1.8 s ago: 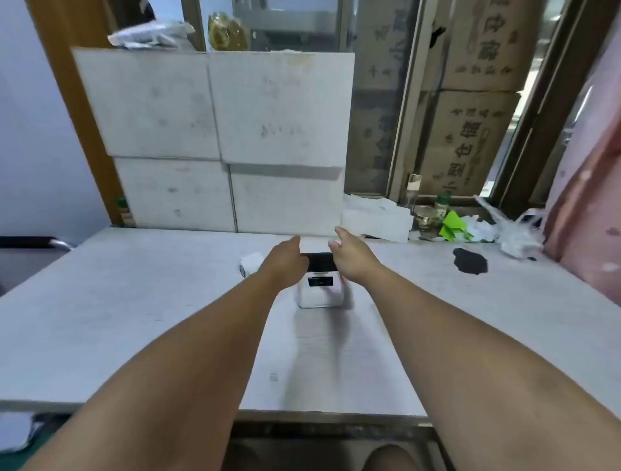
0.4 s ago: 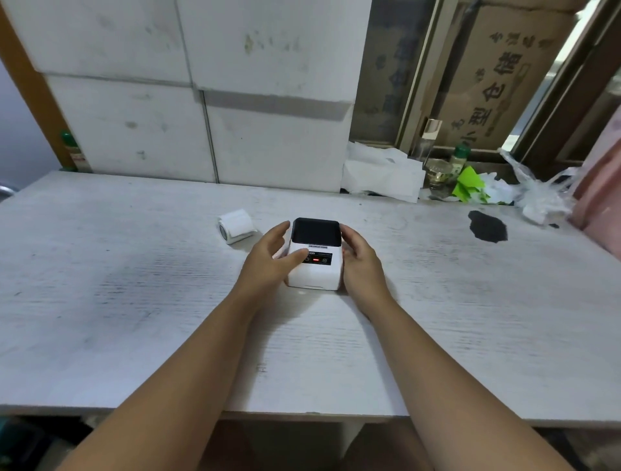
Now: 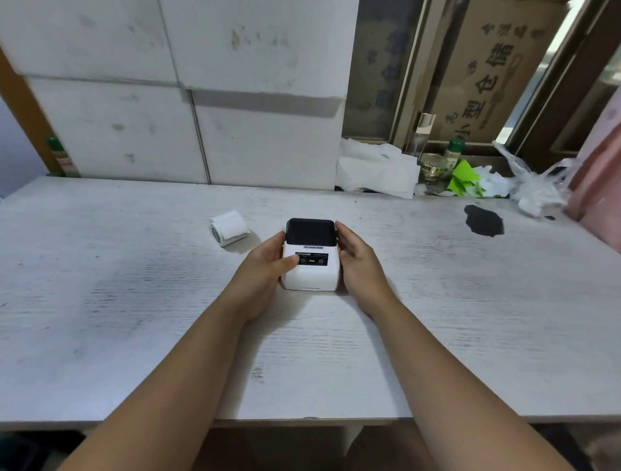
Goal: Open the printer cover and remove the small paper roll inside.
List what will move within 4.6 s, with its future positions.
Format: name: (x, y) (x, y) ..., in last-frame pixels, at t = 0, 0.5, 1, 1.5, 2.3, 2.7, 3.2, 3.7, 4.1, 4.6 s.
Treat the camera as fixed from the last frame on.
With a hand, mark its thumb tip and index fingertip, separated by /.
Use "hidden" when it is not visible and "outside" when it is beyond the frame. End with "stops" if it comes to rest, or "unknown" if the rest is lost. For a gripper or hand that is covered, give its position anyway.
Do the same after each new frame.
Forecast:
white label printer with black cover: (311, 254) (313, 255) (313, 254) (312, 255) (318, 257) (325, 259) (321, 261) (319, 258) (315, 253) (316, 254)
small thin paper roll: hidden hidden hidden hidden (320, 247) (320, 247) (328, 237) (336, 228) (342, 220) (359, 247)
left hand: (297, 260)/(306, 232) (297, 253)/(306, 234) (296, 253)/(281, 231) (295, 253)/(278, 229) (302, 249)/(296, 222) (317, 262)/(318, 244) (314, 260)/(313, 249) (311, 256)/(314, 247) (309, 258)/(314, 247) (309, 253)/(305, 232)
right hand: (341, 254)/(321, 228) (344, 251)/(347, 224) (344, 252)/(344, 228) (344, 253)/(340, 233) (343, 248)/(337, 212) (340, 245)/(329, 228) (316, 245)/(305, 252) (312, 245)/(308, 246) (337, 219)/(337, 212) (361, 252)/(355, 239)

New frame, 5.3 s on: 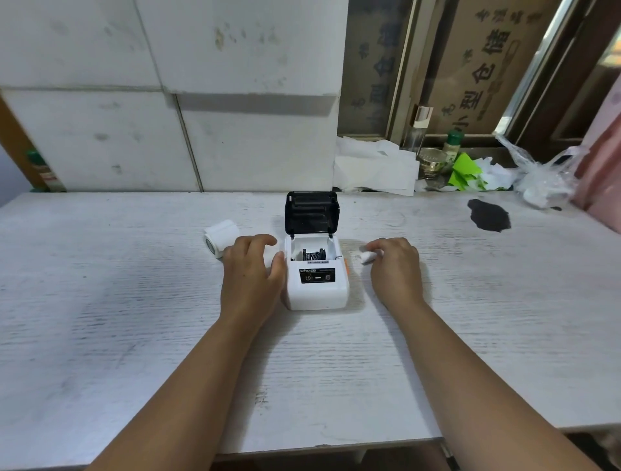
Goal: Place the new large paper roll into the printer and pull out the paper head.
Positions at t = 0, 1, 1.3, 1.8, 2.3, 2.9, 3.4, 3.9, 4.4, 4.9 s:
small thin paper roll: (369, 256) (370, 257) (370, 258) (375, 256) (381, 254) stops
large white paper roll: (222, 237) (234, 238) (244, 235) (297, 228) (312, 240) (315, 240) (317, 238) (320, 237) (316, 239) (309, 236)
left hand: (275, 253)/(273, 238) (232, 249)/(226, 223) (250, 242)/(242, 223) (297, 235)/(293, 210) (314, 248)/(312, 218) (287, 243)/(303, 229) (299, 244)/(309, 231) (303, 250)/(311, 238) (318, 252)/(310, 223) (317, 248)/(306, 221)
right hand: (387, 262)/(364, 250) (379, 257)/(368, 238) (376, 254)/(367, 236) (328, 242)/(323, 234) (314, 249)/(308, 246) (315, 250)/(314, 248) (317, 249)/(316, 255) (324, 248)/(320, 240) (315, 251)/(312, 247) (333, 241)/(325, 245)

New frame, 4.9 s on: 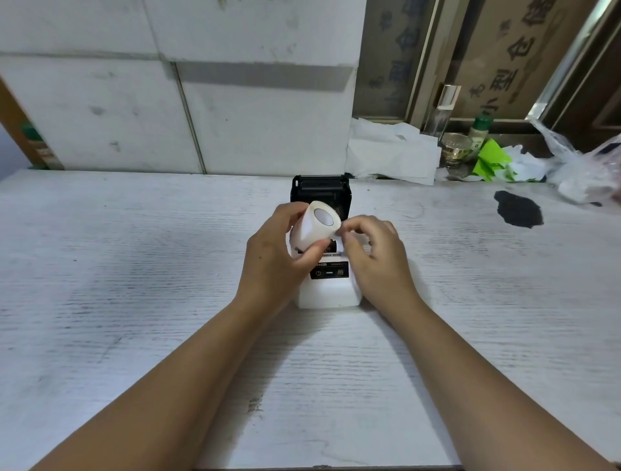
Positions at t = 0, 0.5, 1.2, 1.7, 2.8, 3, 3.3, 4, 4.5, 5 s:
large white paper roll: (316, 225) (308, 215) (308, 216) (312, 231) (316, 245) (321, 253) (322, 253) (327, 252) stops
left hand: (324, 239)/(313, 209) (319, 225)/(303, 202) (320, 225)/(304, 202) (320, 240)/(315, 216) (322, 253)/(334, 236) (326, 256)/(340, 249) (326, 249)/(336, 237) (323, 250)/(326, 244) (320, 247)/(324, 243) (319, 248)/(319, 253)
right hand: (343, 232)/(334, 236) (328, 249)/(309, 249) (296, 281)/(294, 252) (300, 288)/(303, 273) (345, 247)/(347, 240) (344, 249)/(337, 246) (343, 247)/(336, 243) (343, 236)/(338, 239) (345, 241)/(338, 218) (350, 249)/(356, 187)

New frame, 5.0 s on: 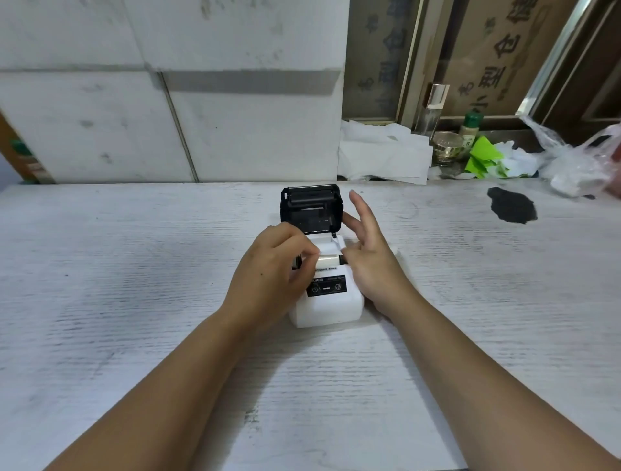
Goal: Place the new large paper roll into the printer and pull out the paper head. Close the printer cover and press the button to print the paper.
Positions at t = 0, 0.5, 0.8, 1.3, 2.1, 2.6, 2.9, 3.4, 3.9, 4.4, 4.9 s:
white label printer with black cover: (323, 273) (326, 275) (326, 274) (326, 266) (325, 269) (324, 269) (325, 269) (325, 269) (327, 266) (326, 260) (323, 260)
left hand: (312, 253)/(312, 257) (314, 254)/(313, 261) (321, 256)/(319, 258) (308, 239)/(305, 248) (314, 248)/(314, 250) (321, 261)/(319, 236) (331, 276)/(331, 225) (339, 275)/(326, 222) (333, 276)/(328, 222) (330, 264)/(307, 212) (314, 260)/(303, 210)
right hand: (344, 252)/(347, 190) (348, 256)/(344, 189) (350, 248)/(340, 188) (345, 220)/(325, 213) (336, 244)/(325, 215) (331, 237)/(327, 213) (334, 233)/(328, 213) (332, 237)/(327, 215) (336, 237)/(321, 221) (342, 233)/(331, 213) (337, 264)/(322, 211)

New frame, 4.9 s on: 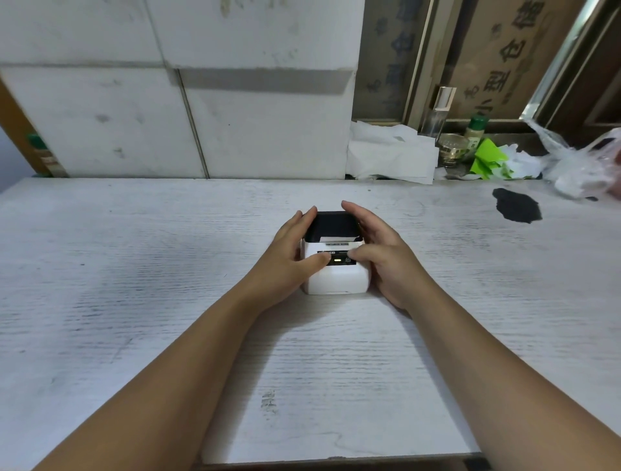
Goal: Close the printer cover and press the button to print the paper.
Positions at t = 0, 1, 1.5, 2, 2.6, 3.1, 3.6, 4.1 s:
right hand: (349, 257)/(335, 205) (346, 268)/(324, 221) (346, 266)/(322, 225) (343, 252)/(328, 226) (343, 248)/(333, 221) stops

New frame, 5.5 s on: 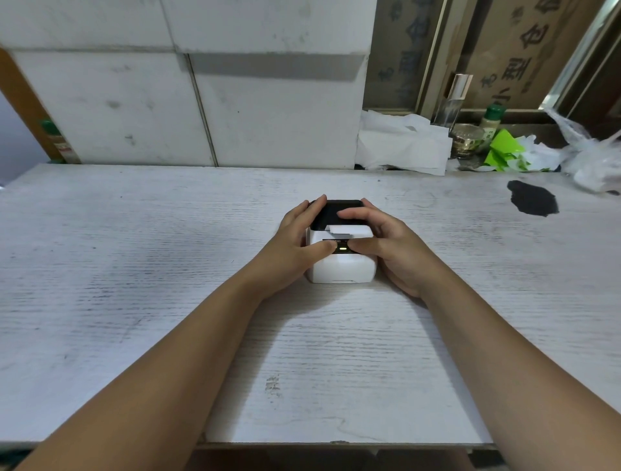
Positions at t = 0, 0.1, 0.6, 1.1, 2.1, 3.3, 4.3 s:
left hand: (333, 240)/(325, 193) (333, 240)/(325, 193) (332, 239)/(323, 193) (330, 237)/(325, 193) (339, 248)/(342, 208) (316, 224)/(313, 190) (287, 274)/(292, 235)
right hand: (344, 250)/(330, 216) (344, 251)/(330, 216) (338, 250)/(329, 216) (344, 246)/(329, 215) (361, 236)/(352, 202) (370, 219)/(357, 200) (378, 298)/(380, 245)

